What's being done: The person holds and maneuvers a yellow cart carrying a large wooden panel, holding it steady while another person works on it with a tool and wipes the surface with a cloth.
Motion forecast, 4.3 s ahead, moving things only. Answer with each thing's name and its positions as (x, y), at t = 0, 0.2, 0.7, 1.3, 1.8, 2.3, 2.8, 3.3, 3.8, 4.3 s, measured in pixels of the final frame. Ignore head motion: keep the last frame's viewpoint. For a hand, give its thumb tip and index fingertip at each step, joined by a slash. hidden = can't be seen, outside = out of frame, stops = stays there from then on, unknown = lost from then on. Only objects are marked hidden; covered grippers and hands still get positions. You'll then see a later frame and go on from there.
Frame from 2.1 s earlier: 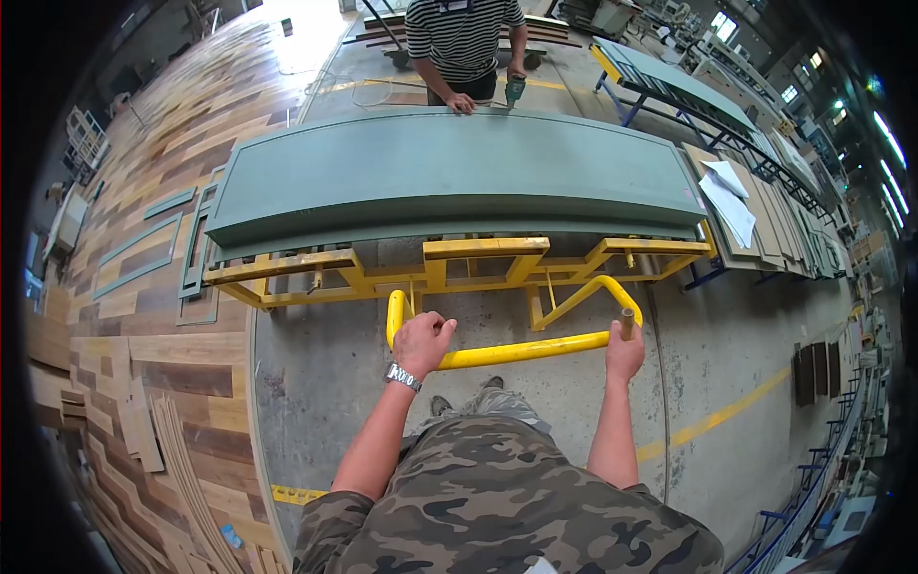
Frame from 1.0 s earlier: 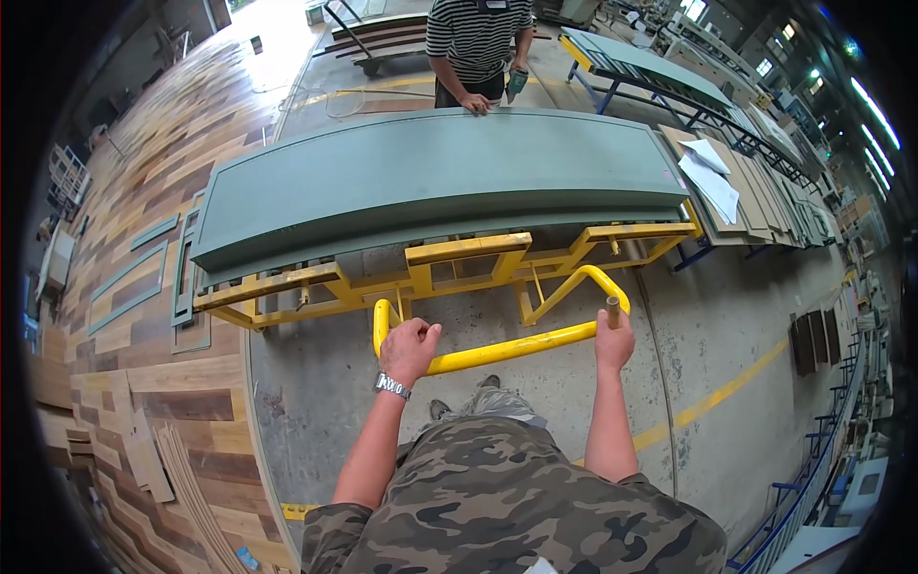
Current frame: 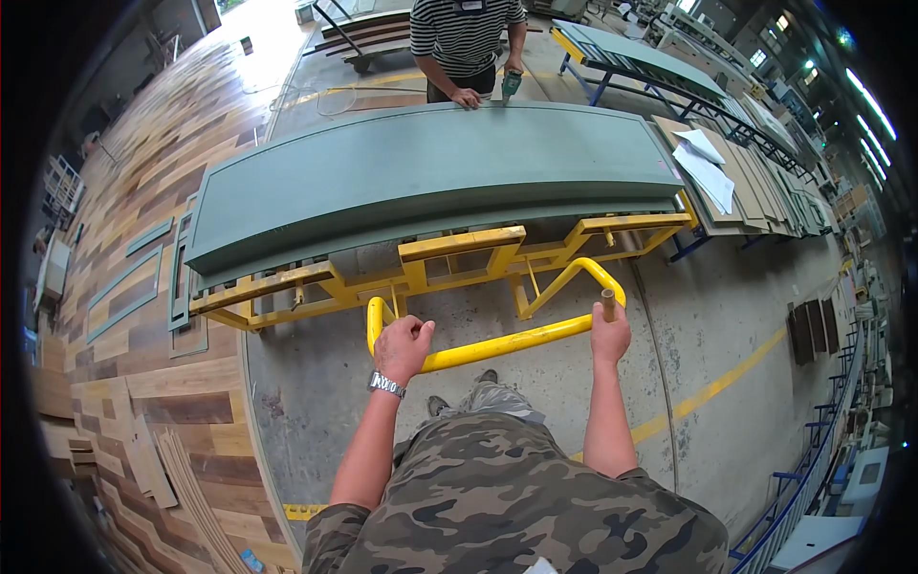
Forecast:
left hand: (431, 324)/(421, 334) (431, 324)/(421, 333) (431, 324)/(420, 333) (431, 324)/(420, 333) (430, 324)/(419, 333) (431, 324)/(420, 333) (431, 325)/(420, 334) (269, 394)/(336, 321) (209, 509)/(236, 404) (146, 473)/(133, 356)

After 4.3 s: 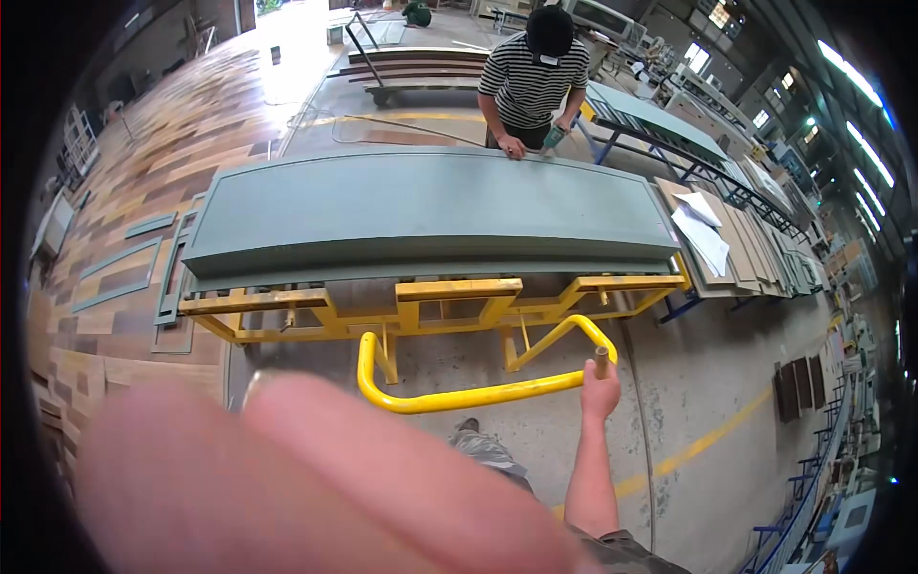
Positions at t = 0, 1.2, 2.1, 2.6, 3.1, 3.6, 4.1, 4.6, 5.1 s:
wooden-handled broom: (601, 363) (601, 362) (601, 361) (601, 362) (601, 361) (596, 362) (595, 365) (595, 365) (659, 481)
left hand: (132, 475)/(142, 344) (167, 487)/(185, 368) (199, 455)/(222, 355) (207, 430)/(234, 336) (173, 452)/(198, 338) (478, 376)/(473, 373) (461, 363)/(447, 369) (440, 353)/(421, 372) (443, 352)/(421, 359)

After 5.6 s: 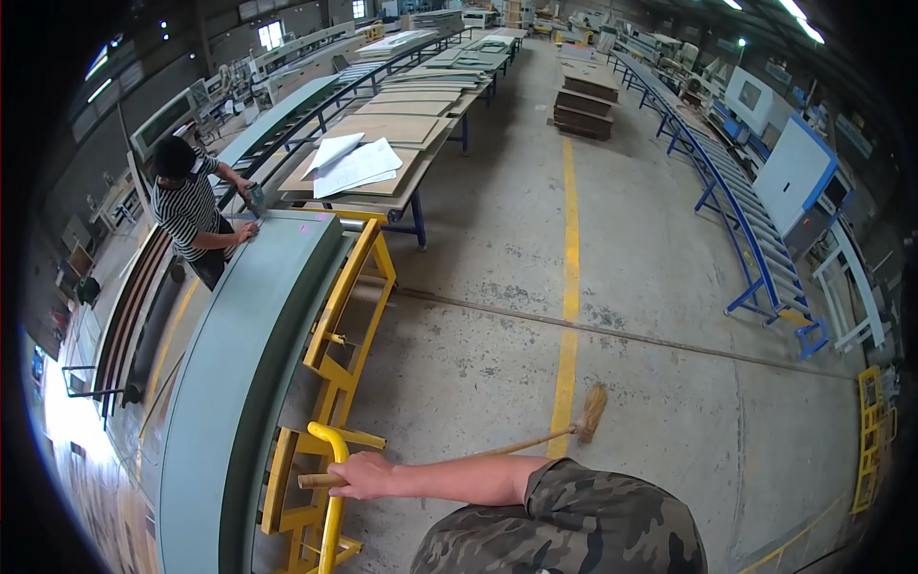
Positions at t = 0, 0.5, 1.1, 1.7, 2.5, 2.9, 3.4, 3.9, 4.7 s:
wooden-handled broom: hidden hidden (417, 490) (401, 481) (401, 480) (402, 482) (393, 500) (329, 463) (338, 456)

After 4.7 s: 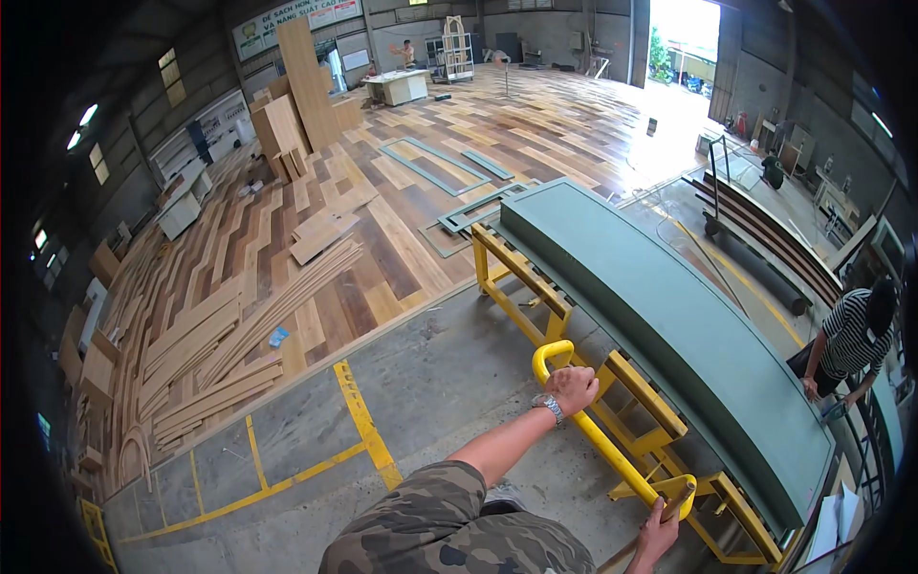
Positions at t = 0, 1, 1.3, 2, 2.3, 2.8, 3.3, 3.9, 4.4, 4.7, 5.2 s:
wooden-handled broom: (671, 508) (617, 563) (669, 504) stops

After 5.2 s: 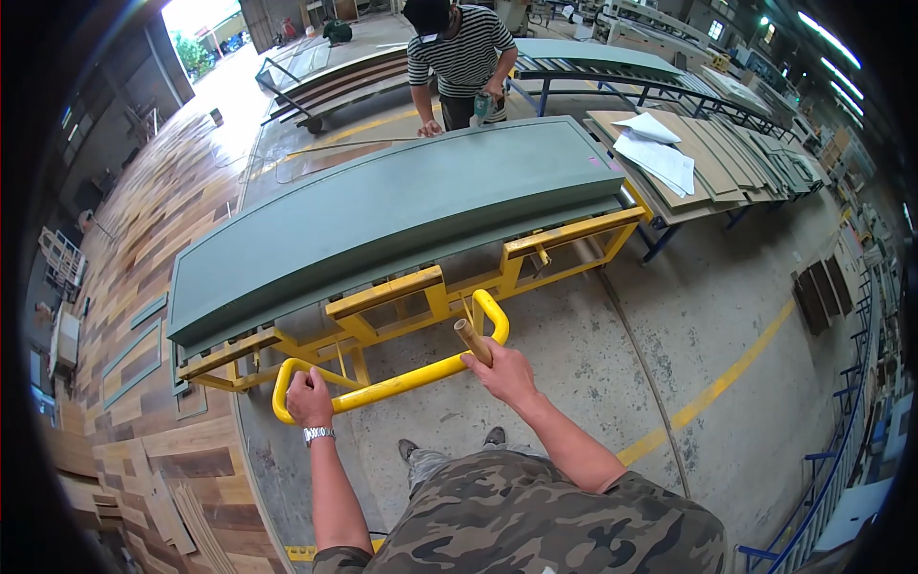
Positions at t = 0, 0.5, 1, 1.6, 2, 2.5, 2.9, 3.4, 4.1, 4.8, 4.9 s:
wooden-handled broom: (475, 342) (475, 343) (474, 342) (475, 342) (475, 342) (474, 342) (480, 346) (516, 422) (473, 341) stops

